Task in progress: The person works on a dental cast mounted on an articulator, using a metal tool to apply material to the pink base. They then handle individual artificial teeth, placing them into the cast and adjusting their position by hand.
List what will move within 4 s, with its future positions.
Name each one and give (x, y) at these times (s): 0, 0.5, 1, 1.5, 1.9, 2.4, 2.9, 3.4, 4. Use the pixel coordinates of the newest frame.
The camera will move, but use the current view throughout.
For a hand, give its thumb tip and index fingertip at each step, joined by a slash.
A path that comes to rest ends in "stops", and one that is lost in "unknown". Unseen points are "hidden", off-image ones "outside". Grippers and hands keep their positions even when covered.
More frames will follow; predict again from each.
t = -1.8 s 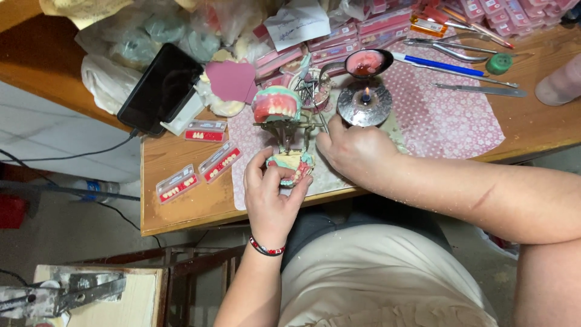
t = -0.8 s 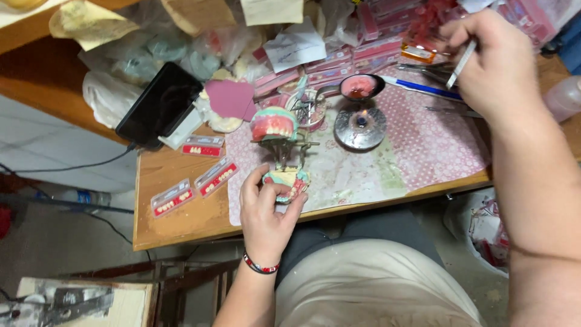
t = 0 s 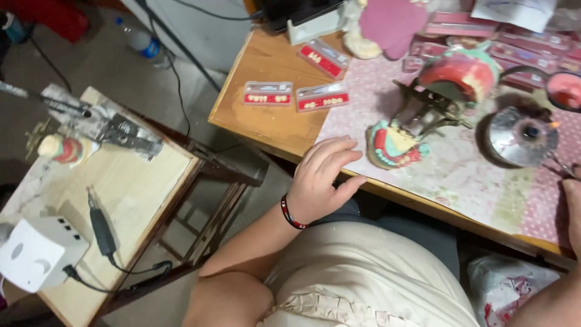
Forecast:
red and clear tray of artificial teeth: (268, 94) (268, 94) (275, 92) (286, 89) (285, 88) (289, 89) (285, 86) (281, 83) (281, 83)
left hand: (366, 175)/(359, 153) (248, 94)/(251, 82) (269, 96)/(277, 91) (279, 94)/(274, 98) (279, 92)/(270, 93) (279, 89)/(270, 95) (286, 93)/(282, 93) (245, 172)/(251, 171) (143, 268)/(144, 266)

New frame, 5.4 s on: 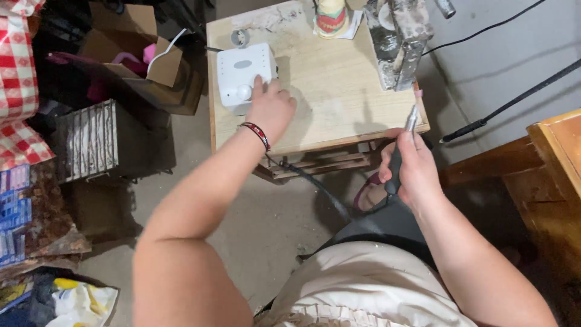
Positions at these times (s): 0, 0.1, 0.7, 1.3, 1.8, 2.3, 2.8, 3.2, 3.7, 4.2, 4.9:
rotary handpiece with pink bur: (401, 150) (399, 150) (394, 176) (402, 167) (391, 188) stops
small artificial tooth: hidden hidden (375, 167) (381, 174) (381, 177) stops
left hand: (286, 108)/(290, 107) (279, 107)/(283, 106) (373, 172)/(373, 167) (381, 175)/(380, 170) (383, 180)/(381, 171) stops
right hand: (402, 130)/(388, 137) (402, 134)/(387, 139) (380, 166)/(374, 171) (387, 170)/(386, 178) (374, 183)/(393, 191) (377, 184)/(392, 194) (380, 182)/(394, 192) stops

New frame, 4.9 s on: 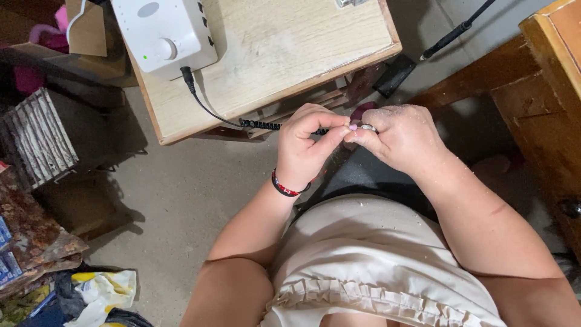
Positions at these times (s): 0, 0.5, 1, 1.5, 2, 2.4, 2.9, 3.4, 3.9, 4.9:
right hand: (348, 131)/(371, 135) (349, 130)/(366, 135) (348, 130)/(361, 143) (350, 129)/(366, 137) (349, 131)/(368, 139) (352, 129)/(369, 138) (348, 132)/(371, 133) (349, 131)/(375, 130) (349, 129)/(373, 130) (349, 131)/(367, 134)

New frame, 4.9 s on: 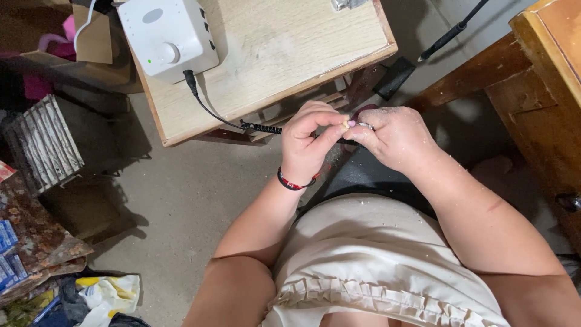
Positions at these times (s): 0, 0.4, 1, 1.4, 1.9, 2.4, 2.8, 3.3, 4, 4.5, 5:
rotary handpiece with pink bur: (365, 125) (365, 125) (363, 125) (363, 125) (365, 122) (376, 117) (385, 114) (388, 112) (392, 107) (397, 87) (223, 67)
left hand: (347, 126)/(345, 119) (347, 125)/(344, 117) (347, 124)/(346, 116) (346, 122)/(343, 116) (348, 121)/(344, 117) (346, 121)/(343, 117) (350, 125)/(353, 118) (354, 128)/(357, 122) (207, 72)/(215, 71) (380, 176)/(381, 167) (241, 90)/(238, 87)
right hand: (346, 130)/(364, 133) (347, 128)/(364, 133) (347, 129)/(364, 138) (348, 127)/(363, 135) (348, 126)/(368, 129) (353, 118)/(362, 126) (356, 123)/(356, 128) (359, 128)/(361, 129) (356, 119)/(375, 120) (330, 99)/(350, 79) (461, 166)/(441, 125)

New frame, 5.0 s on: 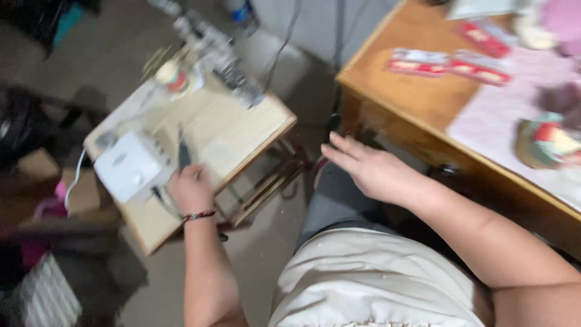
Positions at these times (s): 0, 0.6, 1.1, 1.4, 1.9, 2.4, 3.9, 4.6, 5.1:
rotary handpiece with pink bur: (183, 156) (500, 63) stops
articulator with dental casts: (563, 123) (563, 123) (563, 123) (563, 123) (563, 123) outside (577, 116) stops
left hand: (204, 168)/(201, 168) (410, 120)/(406, 120) (551, 90)/(558, 90) outside outside outside outside outside outside
right hand: (360, 169)/(328, 147) outside outside outside outside outside outside stops

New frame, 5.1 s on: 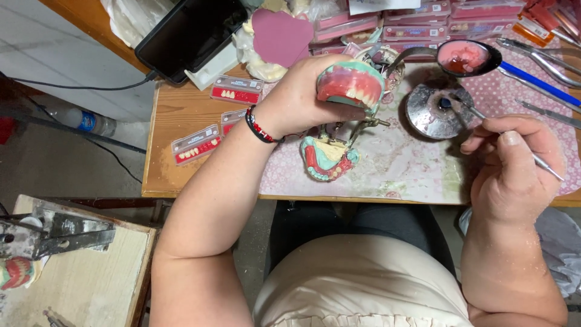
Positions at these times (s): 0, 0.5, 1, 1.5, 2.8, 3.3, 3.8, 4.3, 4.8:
metal wax spatula: (505, 138) (443, 174) (384, 207) (378, 201) (378, 197) (378, 196) (518, 105) (522, 93) (419, 176)
right hand: (502, 134)/(491, 127) (419, 197)/(404, 183) (380, 211)/(366, 195) (377, 206)/(362, 193) (380, 201)/(366, 194) (380, 200)/(364, 194) (522, 102)/(517, 99) (544, 90)/(521, 84) (441, 185)/(423, 175)

